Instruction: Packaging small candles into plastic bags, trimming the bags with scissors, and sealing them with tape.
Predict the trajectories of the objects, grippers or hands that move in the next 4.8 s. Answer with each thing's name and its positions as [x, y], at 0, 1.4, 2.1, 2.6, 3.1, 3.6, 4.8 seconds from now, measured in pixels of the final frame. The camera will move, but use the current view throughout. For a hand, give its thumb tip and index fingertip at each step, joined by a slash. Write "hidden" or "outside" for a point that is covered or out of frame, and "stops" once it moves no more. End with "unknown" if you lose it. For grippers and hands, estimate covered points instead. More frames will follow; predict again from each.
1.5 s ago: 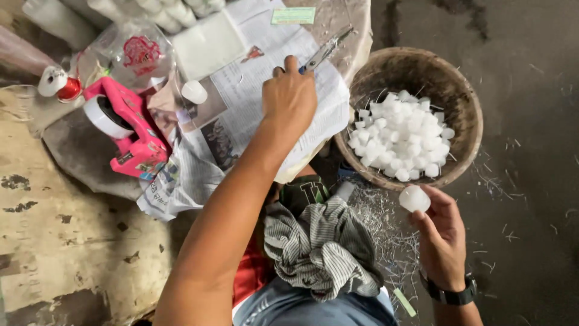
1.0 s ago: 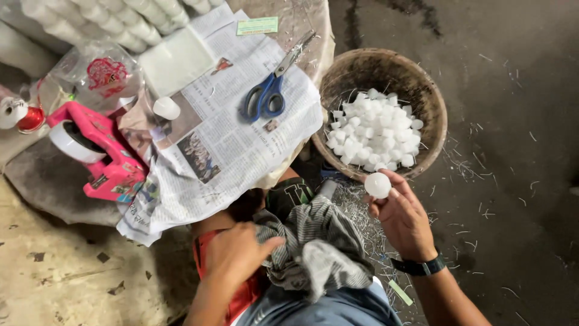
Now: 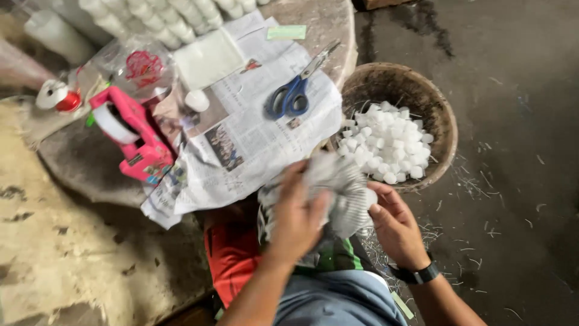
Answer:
grey striped cloth: [321, 199] [317, 200] [312, 208] [307, 212] [306, 212] [293, 212] [311, 218]
small white candle: [368, 197] [369, 187] [366, 195] [364, 200] [367, 198] [341, 195] [217, 93]
left hand: [330, 194]/[322, 171] [320, 202]/[318, 183] [354, 220]/[352, 190] [345, 216]/[346, 195] [355, 221]/[352, 199] [329, 208]/[332, 194] [286, 186]/[283, 169]
right hand: [375, 205]/[371, 183] [382, 196]/[378, 186] [372, 199]/[362, 181] [379, 200]/[356, 193] [377, 194]/[349, 184] [340, 207]/[345, 181] [381, 61]/[385, 68]

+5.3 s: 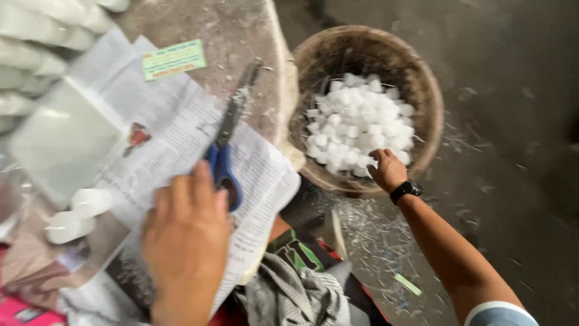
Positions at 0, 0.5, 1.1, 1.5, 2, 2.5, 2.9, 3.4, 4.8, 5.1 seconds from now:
blue-handled scissors: [222, 145] [223, 139] [327, 245] [366, 286] [382, 296] [379, 315] [374, 298] [377, 293] [379, 303] [382, 308]
small white candle: hidden hidden [426, 193] [452, 253] [442, 298] [462, 302] [452, 286] [466, 281] [460, 275] [469, 290]
left hand: [225, 195]/[201, 164] [215, 183]/[206, 145] [344, 289]/[331, 236] outside/[355, 282] outside/[377, 292] outside/[353, 307] outside/[345, 287] outside/[347, 287] outside/[351, 296] outside/[356, 299]
right hand: [370, 167]/[372, 155] [349, 161]/[357, 152] [430, 209]/[432, 181] [443, 274]/[465, 244] [432, 322]/[459, 291] outside/[452, 281] [487, 299]/[449, 271] [496, 306]/[466, 267] [463, 303]/[483, 268] [456, 297]/[492, 303]

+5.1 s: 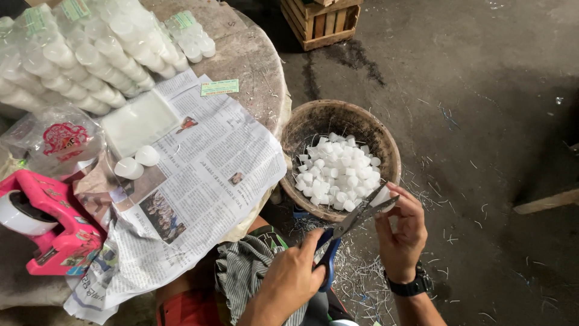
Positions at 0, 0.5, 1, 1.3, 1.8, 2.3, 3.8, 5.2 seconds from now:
blue-handled scissors: [338, 233] [346, 236] [329, 212] [242, 133] [237, 126] stops
grey striped cloth: [246, 272] [246, 272] [246, 272] [246, 272] [265, 287] [248, 267] [227, 267] [233, 291]
small white candle: [384, 198] [390, 201] [389, 196] [374, 206] [362, 215] hidden hidden [306, 252]
left hand: [322, 264]/[322, 232] [335, 264]/[331, 237] [312, 234]/[317, 211] [232, 148]/[236, 147] [291, 283]/[255, 280] [299, 269]/[284, 258] [272, 227]/[278, 212] [274, 251]/[271, 246]
right hand: [380, 210]/[393, 199] [384, 209]/[398, 203] [384, 203]/[402, 194] [374, 218]/[385, 199] [368, 227]/[369, 207] [303, 259]/[305, 240] [280, 282]/[273, 253] [310, 266]/[289, 254]

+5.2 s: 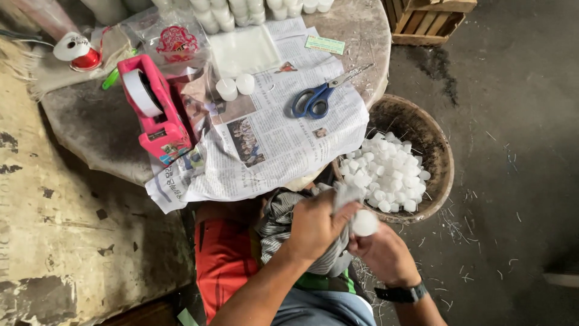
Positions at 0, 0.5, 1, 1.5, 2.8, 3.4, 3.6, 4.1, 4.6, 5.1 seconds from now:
blue-handled scissors: [329, 87] [329, 87] [329, 87] [329, 87] [388, 152] [387, 199] [403, 197] [413, 197] [396, 204] [400, 208]
grey striped cloth: [306, 226] [299, 229] [303, 223] [318, 221] stops
small white candle: [364, 223] [329, 177] [233, 104] [238, 105] stops
small white candle: hidden hidden hidden hidden hidden [467, 181] [458, 189] [452, 192] [468, 190] [475, 186]
left hand: [355, 206]/[344, 203] [327, 206]/[327, 224] [330, 241]/[309, 237] [321, 127]/[313, 102] [382, 178]/[385, 160] [382, 237]/[375, 196] [400, 239]/[389, 192] [409, 231]/[401, 203] [371, 232]/[379, 191] [382, 235]/[381, 208]
right hand: [372, 234]/[352, 218] [327, 184]/[337, 163] [230, 110]/[235, 86] [427, 121]/[431, 138] [406, 188]/[406, 182] [466, 192]/[477, 170] [453, 197]/[464, 175] [449, 203]/[462, 183] [485, 207]/[477, 178] [472, 202]/[486, 179]

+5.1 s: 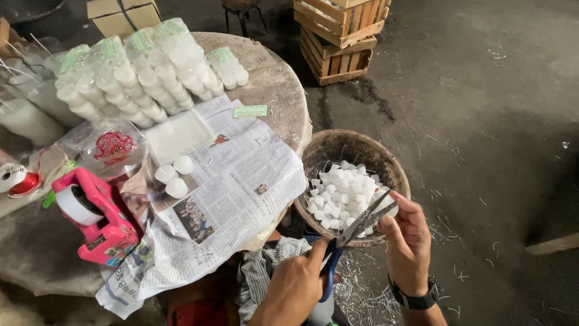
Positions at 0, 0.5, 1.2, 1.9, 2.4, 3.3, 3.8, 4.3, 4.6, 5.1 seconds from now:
blue-handled scissors: [342, 241] [346, 243] [347, 242] [348, 244] [349, 242] [265, 157] [257, 160] stops
grey striped cloth: [270, 274] [270, 274] [270, 274] [270, 274] [270, 274] [270, 274] [289, 282] [274, 275] [284, 279] [278, 278]
small white candle: [386, 205] [391, 205] [389, 203] [392, 206] [389, 206] [371, 227] [358, 237] [347, 240] [340, 242] [342, 250]
left hand: [333, 272]/[326, 246] [342, 276]/[331, 255] [347, 281]/[329, 252] [350, 281]/[335, 256] [351, 281]/[334, 255] [259, 173]/[263, 173] [306, 270]/[295, 245] [310, 255]/[306, 242] [300, 258]/[295, 247] [307, 255]/[315, 244]
right hand: [387, 220]/[394, 196] [387, 215]/[399, 202] [394, 217]/[398, 192] [389, 214]/[401, 204] [386, 220]/[397, 212] [372, 235]/[379, 217] [369, 245]/[369, 225] [332, 258]/[331, 238] [352, 248]/[341, 232] [358, 251]/[345, 240]

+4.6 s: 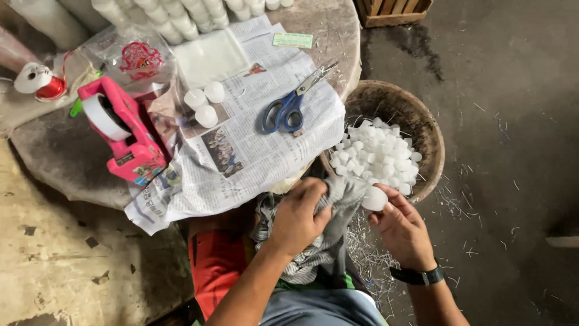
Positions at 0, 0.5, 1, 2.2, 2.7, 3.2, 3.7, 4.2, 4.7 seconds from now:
grey striped cloth: [312, 225] [308, 221] [311, 217] [305, 223] [301, 219] [302, 220] [290, 225] [288, 235] [282, 213]
small white candle: [374, 198] [373, 206] [376, 209] [339, 205] [347, 206] [346, 203] [332, 197] [260, 117] [220, 102]
left hand: [329, 207]/[327, 195] [339, 205]/[352, 195] [349, 218]/[362, 208] [336, 190]/[335, 171] [319, 190]/[316, 173] [333, 190]/[337, 173] [314, 205]/[312, 183] [321, 229]/[325, 206] [313, 219]/[309, 195]
right hand: [386, 206]/[376, 187] [390, 210]/[378, 196] [394, 206]/[374, 196] [358, 218]/[353, 198] [358, 214]/[350, 184] [348, 213]/[346, 194] [341, 209]/[342, 191] [264, 124]/[262, 102] [245, 85]/[238, 51]

